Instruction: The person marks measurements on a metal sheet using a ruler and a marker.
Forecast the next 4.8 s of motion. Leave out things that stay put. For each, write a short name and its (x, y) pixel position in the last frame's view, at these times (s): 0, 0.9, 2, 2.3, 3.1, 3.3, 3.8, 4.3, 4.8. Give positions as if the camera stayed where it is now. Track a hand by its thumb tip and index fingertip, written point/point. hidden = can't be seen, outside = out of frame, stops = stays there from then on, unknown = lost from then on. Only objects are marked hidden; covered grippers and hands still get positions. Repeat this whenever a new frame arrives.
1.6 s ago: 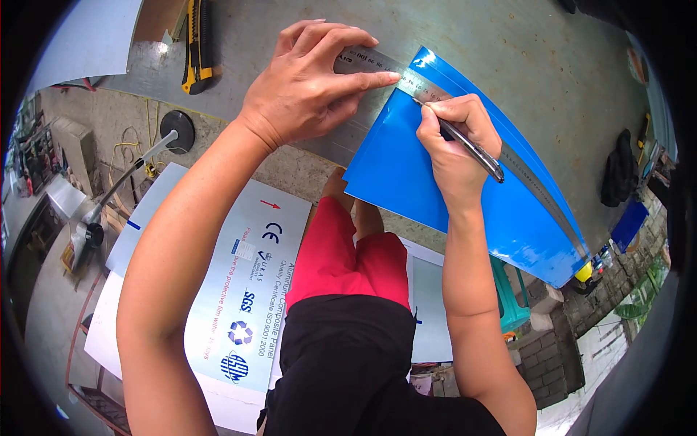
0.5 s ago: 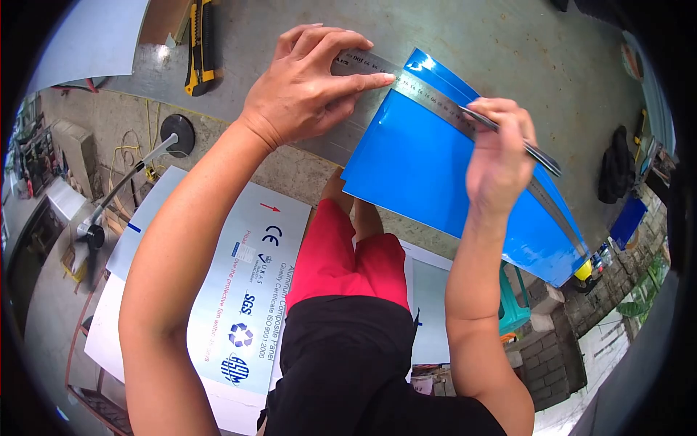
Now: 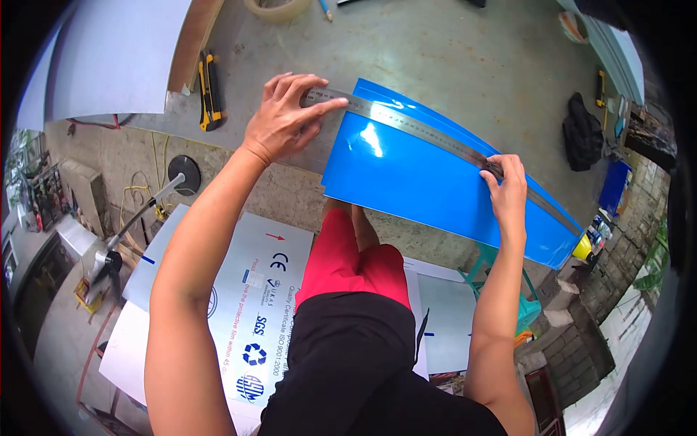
long steel ruler: (457, 148) (530, 213) (546, 277) (554, 287) (548, 278) (548, 278) (543, 266) (532, 240) (563, 239)
black marker pen: (493, 168) (486, 191) (496, 361) (503, 358) (516, 343) (517, 338) (517, 334) (512, 318) (531, 292)
left hand: (316, 118)/(347, 102) (406, 156)/(413, 120) (598, 272)/(608, 266) (541, 282)/(541, 276) (543, 269)/(558, 254) (550, 263)/(564, 246) (558, 261)/(569, 248) (566, 253)/(581, 239) (560, 250)/(581, 235)
right hand: (486, 172)/(492, 160) (490, 198)/(497, 193) (495, 356)/(494, 353) (503, 354)/(499, 353) (516, 333)/(511, 337) (517, 329)/(512, 332) (516, 325)/(512, 328) (512, 311)/(508, 312) (532, 287)/(529, 285)

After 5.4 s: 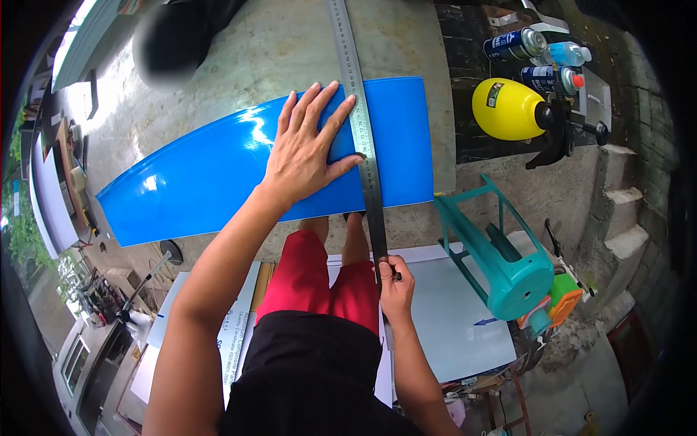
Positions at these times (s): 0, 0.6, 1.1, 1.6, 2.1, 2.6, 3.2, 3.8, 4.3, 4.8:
black marker pen: (394, 271) (388, 270) (389, 268) (391, 261) (390, 259) (392, 258) (391, 258) (391, 258) (392, 257) (397, 250)
right hand: (381, 262)/(380, 262) (375, 261)/(375, 257) (375, 257)/(376, 255) (379, 249)/(377, 248) (377, 246)/(376, 245) (375, 245)/(376, 243) (375, 246)/(375, 244) (375, 246)/(375, 244) (375, 246)/(375, 244) (382, 241)/(382, 234)

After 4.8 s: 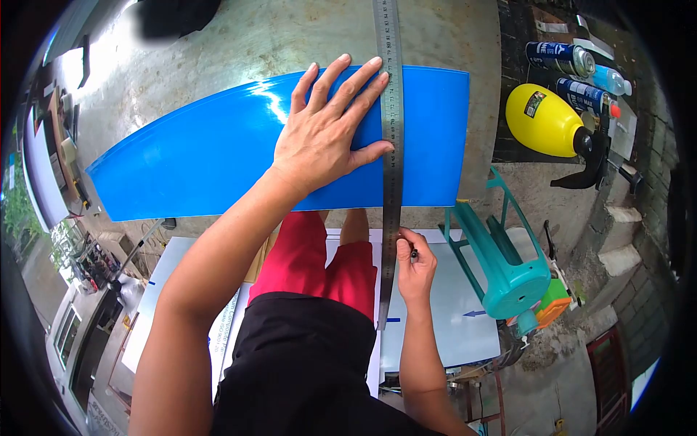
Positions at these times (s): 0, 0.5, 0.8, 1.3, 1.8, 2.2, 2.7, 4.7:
black marker pen: (412, 250) (473, 263) (487, 200) (458, 144) (461, 149) (456, 151) (451, 140) (446, 137)
right hand: (398, 239)/(398, 231) (477, 241)/(455, 213) (484, 176)/(465, 158) (428, 121)/(441, 114) (432, 122)/(440, 113) (420, 123)/(431, 120) (415, 111)/(427, 112) (409, 108)/(425, 110)

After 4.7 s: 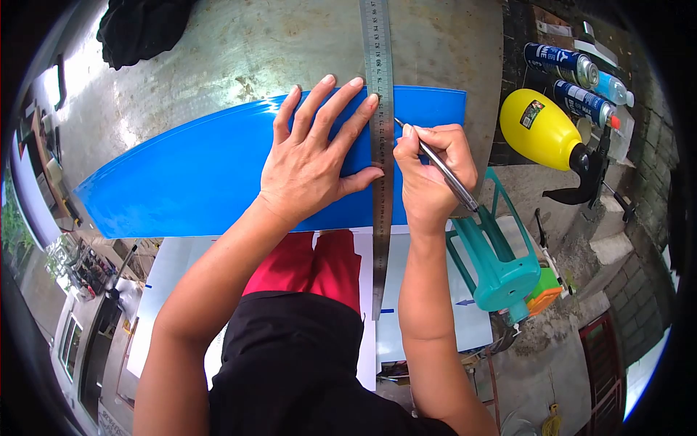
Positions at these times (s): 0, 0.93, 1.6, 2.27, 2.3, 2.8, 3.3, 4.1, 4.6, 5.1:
black marker pen: (438, 163) (440, 162) (446, 150) stops
right hand: (400, 130)/(417, 135) (407, 130)/(418, 134) (405, 117)/(421, 120) stops

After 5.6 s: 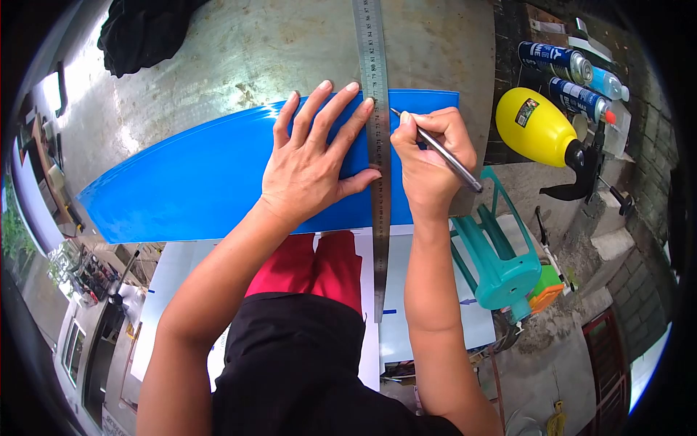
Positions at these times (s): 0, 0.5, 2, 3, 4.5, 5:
long steel ruler: (380, 158) (381, 170) (381, 207) (379, 202) (379, 193) (379, 192)
black marker pen: (439, 149) (520, 273) (396, 286) (396, 282) (401, 267) (401, 266)
left hand: (375, 174)/(371, 106) (374, 171)/(371, 102) (372, 167)/(359, 95) stops
right hand: (400, 118)/(417, 123) (520, 250)/(510, 243) (380, 263)/(372, 256) (377, 257)/(370, 251) (381, 235)/(377, 226) (381, 231)/(377, 223)

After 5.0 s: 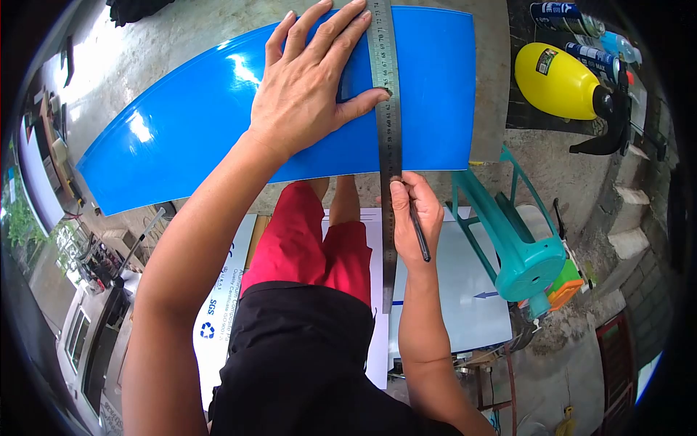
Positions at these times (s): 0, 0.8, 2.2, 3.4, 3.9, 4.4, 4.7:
long steel ruler: (390, 129) (389, 130) (390, 129) (390, 140) (390, 144) hidden hidden
black marker pen: (418, 228) (417, 225) (418, 225) (462, 258) (450, 215) stops
right hand: (393, 183)/(389, 176) (394, 181)/(389, 173) (394, 180)/(389, 171) (458, 212)/(452, 184) (418, 179)/(433, 179) (416, 175)/(430, 172) (418, 179)/(433, 177)

